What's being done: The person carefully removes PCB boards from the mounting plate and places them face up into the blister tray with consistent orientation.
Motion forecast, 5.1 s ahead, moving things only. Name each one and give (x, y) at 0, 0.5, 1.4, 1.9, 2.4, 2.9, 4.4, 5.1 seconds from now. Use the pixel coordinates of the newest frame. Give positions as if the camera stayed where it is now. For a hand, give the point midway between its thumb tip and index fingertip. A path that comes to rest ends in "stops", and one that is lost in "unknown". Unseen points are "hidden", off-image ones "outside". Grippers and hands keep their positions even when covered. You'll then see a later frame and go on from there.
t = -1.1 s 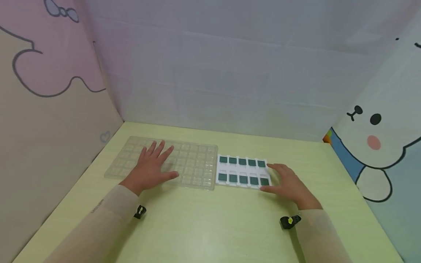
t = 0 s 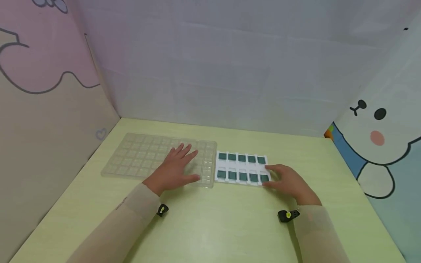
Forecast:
left hand: (198, 164) (208, 168) (218, 175) (221, 175) stops

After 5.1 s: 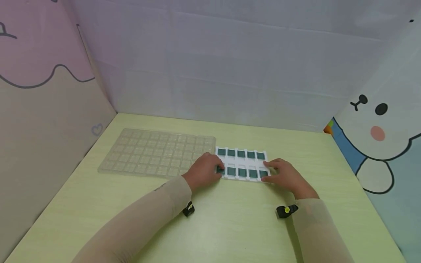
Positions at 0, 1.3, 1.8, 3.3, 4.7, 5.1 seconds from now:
small green square PCB: (220, 170) (218, 169) (213, 170) (205, 175) stops
left hand: (222, 173) (221, 172) (214, 173) (206, 178) (205, 176) (207, 173)

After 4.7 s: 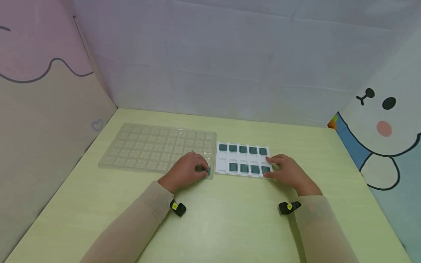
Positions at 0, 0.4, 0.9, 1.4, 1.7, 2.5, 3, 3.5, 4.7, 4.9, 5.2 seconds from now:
left hand: (207, 173) (209, 169) (213, 163) (224, 166) (230, 168) (234, 168) stops

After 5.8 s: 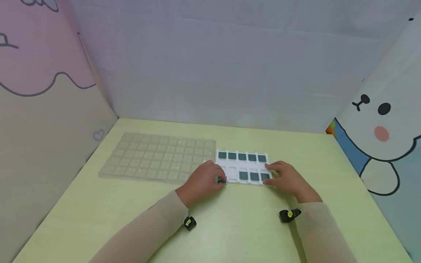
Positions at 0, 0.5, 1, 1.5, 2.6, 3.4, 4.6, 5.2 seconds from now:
small green square PCB: (222, 180) (214, 181) (206, 179) (200, 176) (193, 176) stops
left hand: (223, 184) (216, 184) (209, 182) (201, 180) (194, 180) (195, 181) (195, 181) (202, 179)

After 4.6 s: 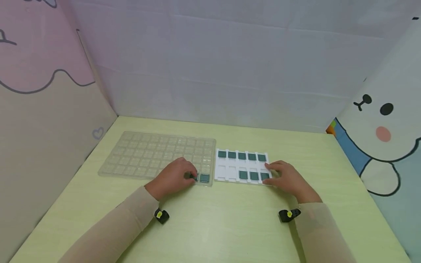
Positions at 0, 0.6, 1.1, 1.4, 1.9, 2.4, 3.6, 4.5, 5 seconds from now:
left hand: (194, 180) (202, 178) (211, 175) (216, 175) (226, 172) (232, 171) (243, 177) stops

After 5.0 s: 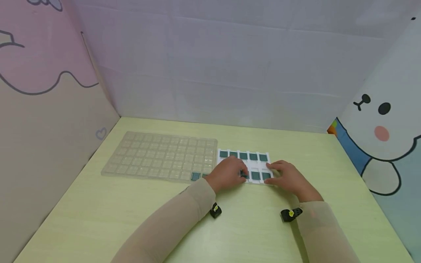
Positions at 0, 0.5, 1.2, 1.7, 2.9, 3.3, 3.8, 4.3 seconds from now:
small green square PCB: (244, 175) (245, 174) (245, 174) (245, 174) (239, 179) (233, 180) (227, 179) (220, 177)
left hand: (245, 178) (246, 178) (246, 178) (247, 178) (240, 182) (235, 183) (228, 182) (222, 181)

